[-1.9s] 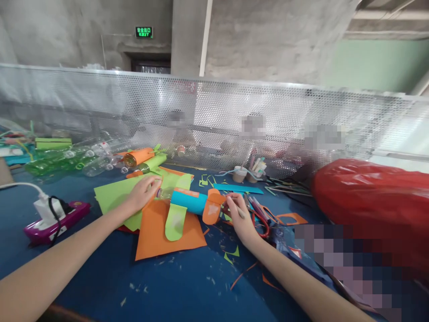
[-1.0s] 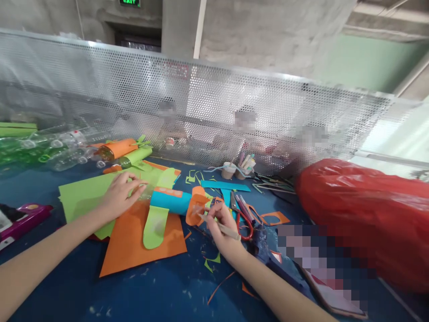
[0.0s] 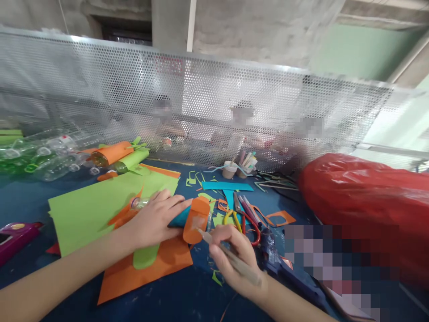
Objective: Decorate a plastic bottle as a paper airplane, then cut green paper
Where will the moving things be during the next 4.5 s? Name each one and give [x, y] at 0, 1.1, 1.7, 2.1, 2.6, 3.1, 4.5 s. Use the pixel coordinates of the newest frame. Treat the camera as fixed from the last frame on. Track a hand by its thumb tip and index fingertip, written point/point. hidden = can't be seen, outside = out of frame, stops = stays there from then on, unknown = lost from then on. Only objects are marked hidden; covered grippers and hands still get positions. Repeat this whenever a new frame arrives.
blue paper-wrapped bottle airplane: [178, 216] [177, 225] stops
beige pen-shaped craft tool: [230, 257] [242, 268] stops
left hand: [181, 224]/[192, 205] [175, 236]/[206, 237] [175, 235]/[208, 235] [176, 235]/[208, 235] [175, 234]/[209, 235] [176, 234]/[209, 235] [178, 236]/[208, 235]
right hand: [211, 244]/[215, 250] [224, 253]/[232, 263] [224, 251]/[231, 260] [223, 251]/[231, 260] [223, 250]/[232, 260] [225, 250]/[232, 260] [225, 252]/[234, 264]

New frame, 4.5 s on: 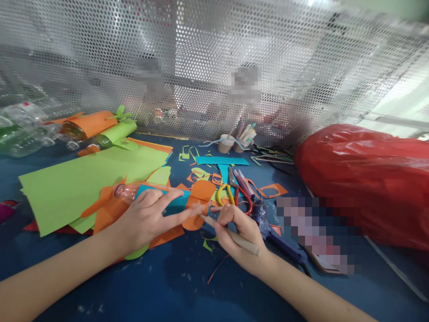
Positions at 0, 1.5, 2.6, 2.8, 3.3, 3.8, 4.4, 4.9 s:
blue paper-wrapped bottle airplane: [166, 198] [165, 198] [166, 197] [166, 197] [165, 197] [165, 197] [165, 197] [165, 207]
beige pen-shaped craft tool: [231, 235] [233, 236] [232, 234] [233, 234] [230, 233] [230, 231] [234, 234] [248, 258]
left hand: [168, 209]/[199, 208] [167, 208]/[199, 208] [168, 209]/[199, 208] [167, 209]/[199, 208] [168, 211]/[191, 210] [168, 210]/[191, 210] [168, 210]/[191, 210] [173, 223]/[185, 221]
right hand: [217, 223]/[225, 233] [218, 223]/[227, 232] [218, 221]/[227, 231] [218, 221]/[227, 231] [217, 220]/[224, 229] [216, 221]/[224, 229] [219, 221]/[226, 232] [234, 248]/[223, 255]

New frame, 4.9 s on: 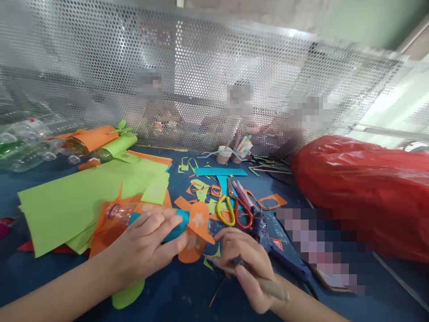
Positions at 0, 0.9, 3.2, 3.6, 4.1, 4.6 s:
blue paper-wrapped bottle airplane: [164, 222] [159, 222] [159, 222] [162, 217] [141, 172] [129, 148]
beige pen-shaped craft tool: [249, 276] [232, 266] [240, 215] [221, 225] [214, 217] [209, 208]
right hand: [234, 266]/[224, 274] [234, 253]/[224, 263] [235, 216]/[229, 212] [218, 222]/[210, 216] stops

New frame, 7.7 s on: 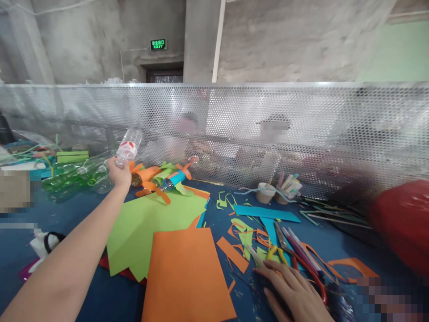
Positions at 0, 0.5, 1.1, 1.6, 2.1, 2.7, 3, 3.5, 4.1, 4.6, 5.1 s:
clear plastic bottle with red and white label: [129, 147] [235, 168] [275, 247] [257, 245] [248, 225] [240, 225] [237, 218] [244, 225] [252, 230] stops
orange paper sheet: [186, 272] [186, 272] [186, 272] [186, 272] [186, 272] [186, 272] [186, 272] [186, 272] [189, 300] [284, 265] [294, 236]
green paper sheet: [146, 223] [146, 223] [146, 223] [146, 223] [146, 223] [146, 223] [146, 223] [146, 223] [146, 223] [146, 223] [151, 235]
left hand: [131, 160]/[124, 157] [207, 179]/[206, 181] [221, 239]/[217, 233] [221, 243]/[220, 218] [218, 228]/[210, 211] [214, 225]/[208, 206] [218, 219]/[214, 201] [212, 218]/[210, 205] [204, 253]/[201, 249] [202, 230]/[200, 224] [166, 251]/[181, 226]
right hand: [266, 288]/[253, 269] [268, 283]/[259, 254] [309, 250]/[300, 238] [275, 273]/[273, 248] [276, 282]/[254, 254] [280, 266]/[263, 243] [271, 270]/[262, 252] [267, 277]/[258, 261] [263, 289]/[253, 267] [310, 248]/[290, 235] [300, 226]/[287, 222]

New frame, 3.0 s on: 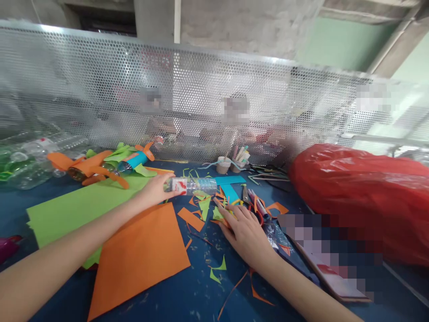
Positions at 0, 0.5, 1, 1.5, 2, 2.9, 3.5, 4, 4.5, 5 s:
orange paper sheet: [141, 253] [141, 253] [145, 264] [231, 216] [242, 194] [240, 184] [240, 183] [240, 182] [235, 186] [242, 188]
green paper sheet: [84, 207] [84, 207] [84, 207] [84, 207] [95, 218] [101, 222] [98, 224] [94, 234] [135, 236] [189, 238]
left hand: [180, 191]/[177, 176] [174, 192]/[173, 181] [164, 222]/[162, 220] [162, 203]/[162, 199] [125, 230]/[142, 204] [127, 211]/[134, 199] [130, 211]/[134, 197] [136, 206]/[137, 200] unknown
right hand: [222, 222]/[217, 210] [219, 227]/[213, 218] [214, 237]/[208, 223] [251, 200]/[239, 193] [247, 185]/[239, 184] [228, 193]/[234, 193] [235, 193]/[230, 187] [236, 187]/[234, 187] [234, 192]/[236, 181] [224, 208]/[218, 190]

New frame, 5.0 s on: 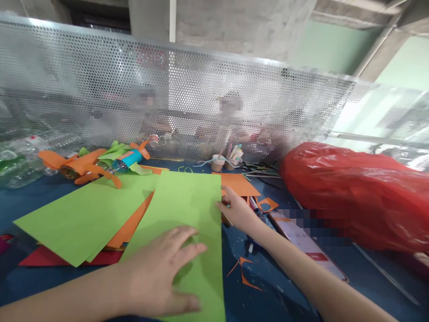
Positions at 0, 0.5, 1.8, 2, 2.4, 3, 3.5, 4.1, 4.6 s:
green paper sheet: [181, 228] [187, 222] stops
left hand: [200, 307]/[205, 246] [182, 296]/[188, 272] [158, 249]/[165, 234] [158, 251]/[167, 240] [159, 250]/[165, 250] [157, 274]/[186, 267] [165, 278]/[186, 274] [167, 290]/[186, 280] [168, 289]/[187, 277]
right hand: [217, 203]/[211, 186] [200, 278]/[202, 250] [222, 251]/[219, 241] [221, 251]/[220, 242] [222, 248]/[220, 245] [221, 248]/[220, 250] [221, 252]/[220, 251] stops

